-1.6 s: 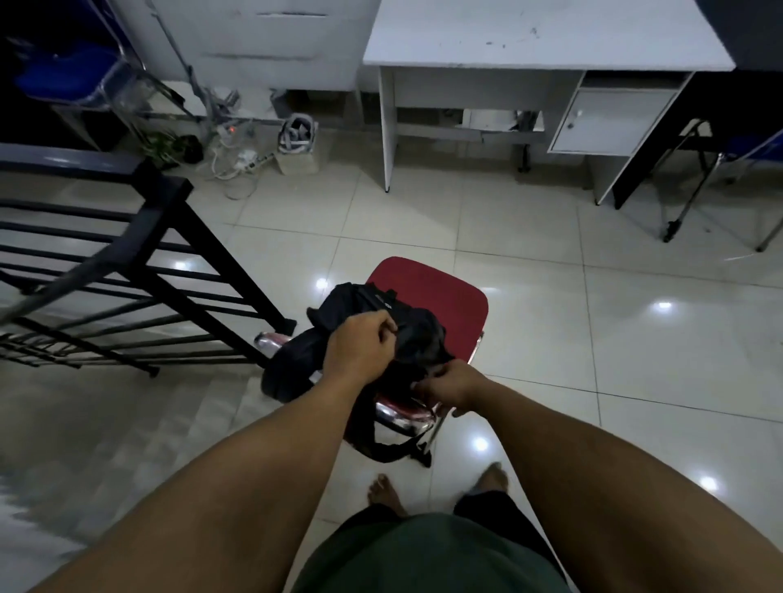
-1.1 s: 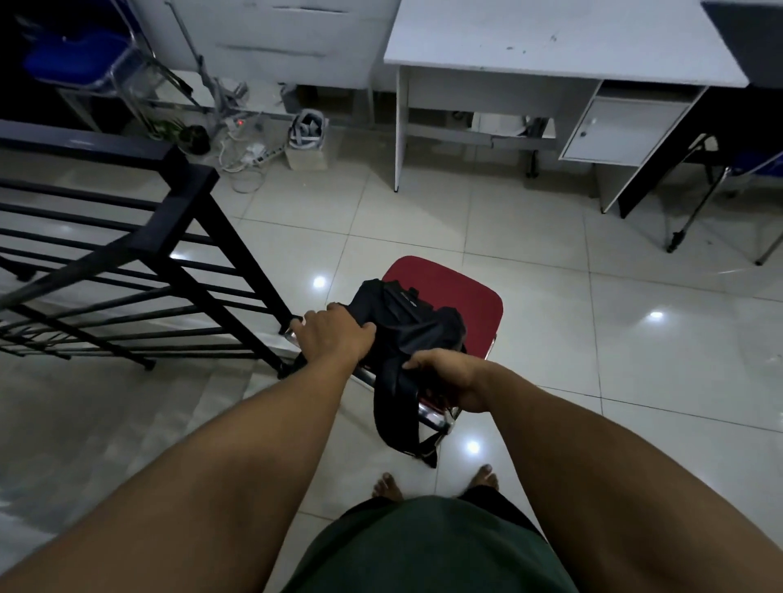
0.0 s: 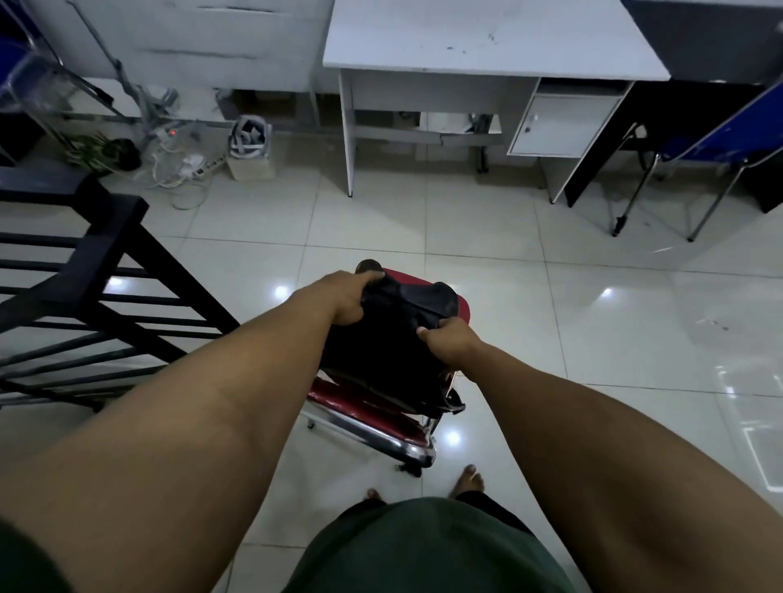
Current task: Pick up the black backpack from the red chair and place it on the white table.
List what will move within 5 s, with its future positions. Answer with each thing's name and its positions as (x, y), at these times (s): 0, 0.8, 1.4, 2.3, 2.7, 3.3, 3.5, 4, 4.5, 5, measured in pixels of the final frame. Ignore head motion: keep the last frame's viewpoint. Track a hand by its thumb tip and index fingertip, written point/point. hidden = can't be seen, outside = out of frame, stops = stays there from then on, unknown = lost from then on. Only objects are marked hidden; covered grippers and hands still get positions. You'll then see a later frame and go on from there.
black backpack with white logo: (389, 345) (441, 348) (553, 301) (618, 173) (607, 143) (695, 81) (720, 50) outside outside outside
left hand: (355, 308)/(382, 275) (427, 298)/(437, 287) (534, 235)/(535, 223) (615, 73)/(605, 102) (565, 94)/(566, 73) (664, 35)/(676, 28) outside outside outside outside
right hand: (419, 329)/(425, 343) (480, 335)/(489, 338) (575, 275)/(558, 252) (638, 128)/(633, 133) (653, 100)/(642, 92) (745, 45)/(736, 40) (777, 8)/(769, 6) outside outside outside

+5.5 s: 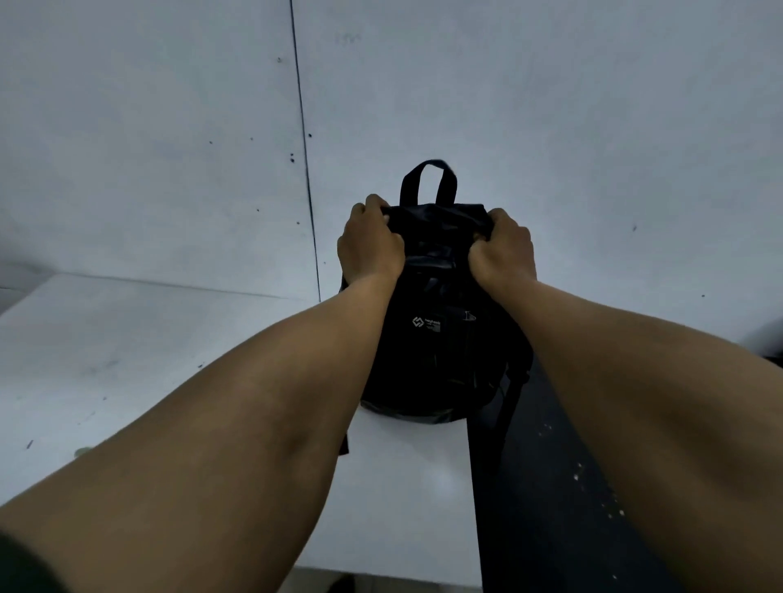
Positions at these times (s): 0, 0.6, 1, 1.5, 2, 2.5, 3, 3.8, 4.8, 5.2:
black backpack with white logo: (434, 315) (436, 284) (435, 261) (442, 265) (442, 270) (443, 272) (444, 275) (445, 276) (437, 283) (438, 292)
left hand: (378, 233)/(385, 215) (393, 208)/(402, 192) (396, 193)/(397, 172) (409, 184)/(407, 174) (417, 181)/(412, 178) (429, 188)/(417, 179) (439, 195)/(417, 173) (431, 205)/(418, 178) (427, 235)/(420, 222) (421, 258)/(413, 244)
right hand: (489, 245)/(479, 236) (479, 211)/(477, 204) (473, 194)/(473, 189) (480, 200)/(479, 196) (463, 193)/(475, 184) (469, 194)/(480, 181) (467, 197)/(480, 185) (468, 195)/(480, 184) (445, 243)/(461, 236) (445, 262)/(459, 251)

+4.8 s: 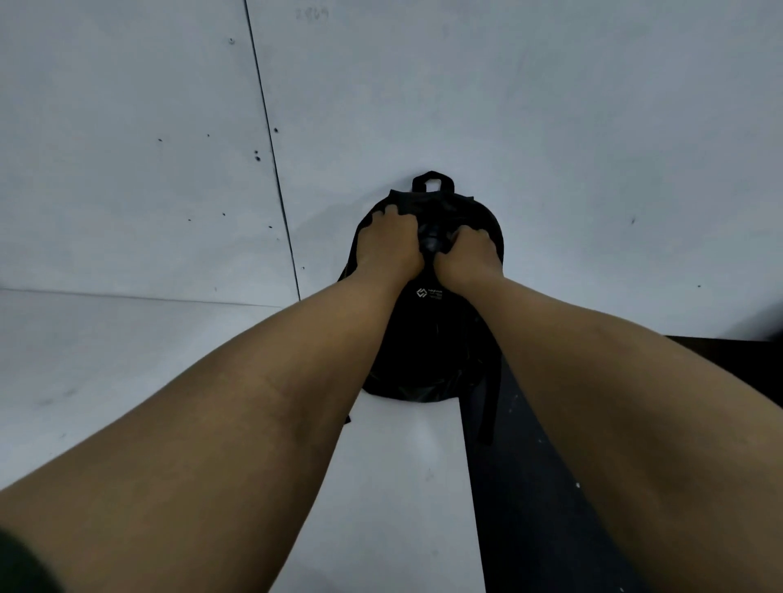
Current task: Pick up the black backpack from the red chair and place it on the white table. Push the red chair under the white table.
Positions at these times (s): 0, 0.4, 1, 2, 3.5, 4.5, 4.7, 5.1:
black backpack with white logo: (429, 300) (423, 302) (421, 309) (426, 302) (415, 281) (429, 275) stops
left hand: (417, 247)/(407, 232) (411, 275)/(400, 257) (382, 269)/(382, 258) (393, 214)/(387, 188) (434, 316)/(414, 308) outside outside outside
right hand: (437, 255)/(454, 244) (438, 278)/(452, 263) (453, 277)/(491, 241) (470, 229)/(480, 212) (445, 314)/(455, 307) outside outside outside

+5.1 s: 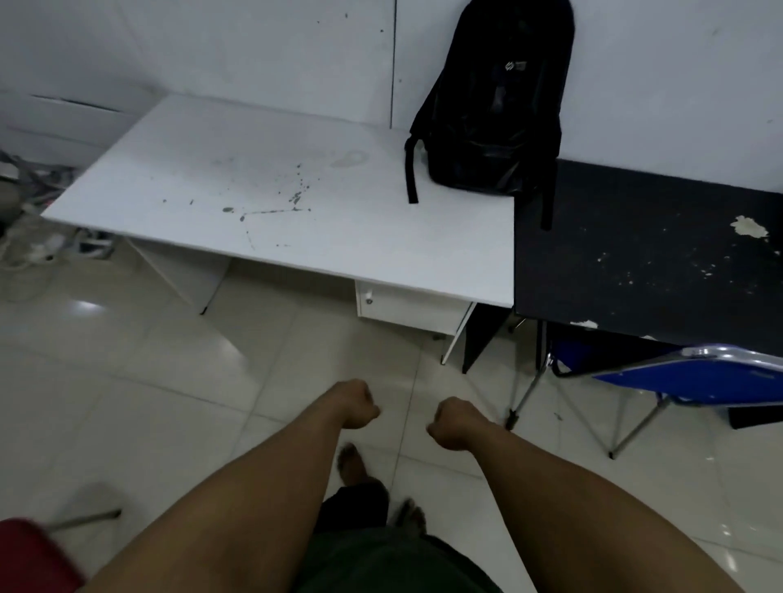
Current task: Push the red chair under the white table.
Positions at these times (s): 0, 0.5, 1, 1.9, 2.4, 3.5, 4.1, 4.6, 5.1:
red chair with chrome frame: (27, 562) (27, 562) (27, 562) (27, 562) (27, 562) (27, 562) (27, 562) outside outside
left hand: (383, 408)/(367, 399) (295, 478)/(281, 467) (191, 575)/(187, 552) outside outside outside outside outside outside
right hand: (429, 424)/(441, 416) (356, 487)/(372, 480) (264, 572)/(285, 565) outside outside outside outside outside outside

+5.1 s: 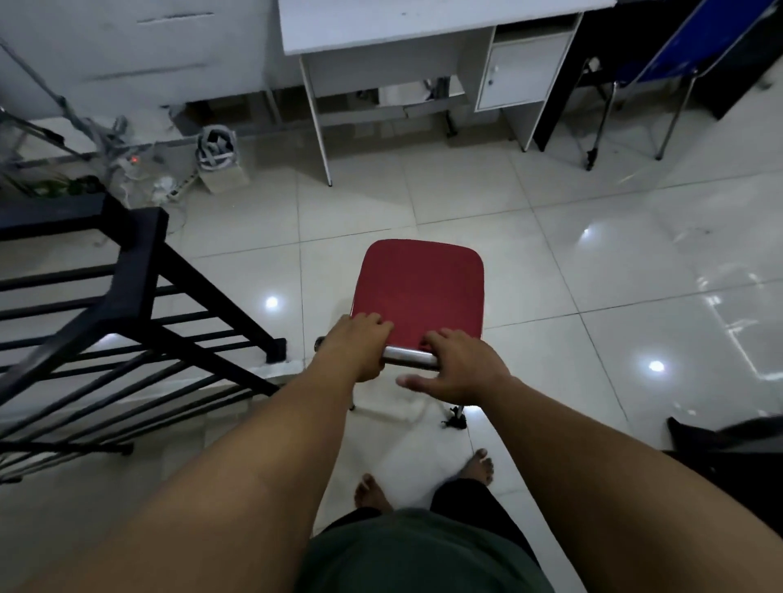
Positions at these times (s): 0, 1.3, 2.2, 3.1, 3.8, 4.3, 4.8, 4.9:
red chair with chrome frame: (414, 312) (443, 299) (437, 283) (434, 232) (434, 193) (425, 162) (413, 134) (413, 130)
left hand: (381, 360)/(389, 333) (460, 338)/(470, 322) (440, 309)/(452, 293) (431, 239)/(441, 229) (444, 177)/(452, 167) (428, 134)/(436, 126) (413, 93)/(420, 90) (412, 89)/(419, 86)
right hand: (400, 375)/(423, 356) (521, 328)/(515, 322) (498, 306)/(498, 297) (483, 233)/(486, 228) (490, 169)/(489, 167) (469, 128)/(468, 126) (450, 88)/(451, 88) (450, 82)/(450, 82)

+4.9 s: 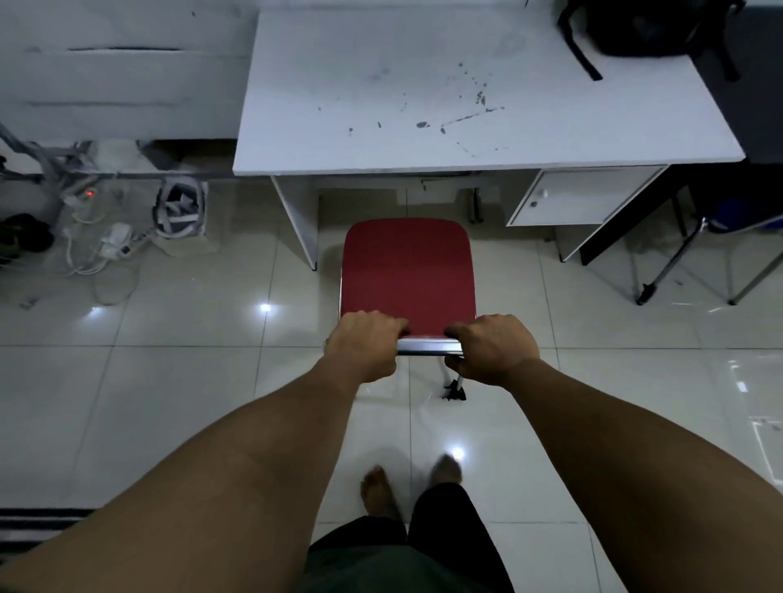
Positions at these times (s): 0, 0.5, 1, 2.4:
red chair with chrome frame: (407, 289) (417, 219) (428, 177) (426, 163)
left hand: (386, 351)/(400, 336) (397, 274)/(409, 261) (395, 211)/(412, 197) (397, 155)/(405, 152)
right hand: (450, 352)/(453, 339) (450, 274)/(454, 264) (448, 205)/(451, 200) (452, 165)/(449, 162)

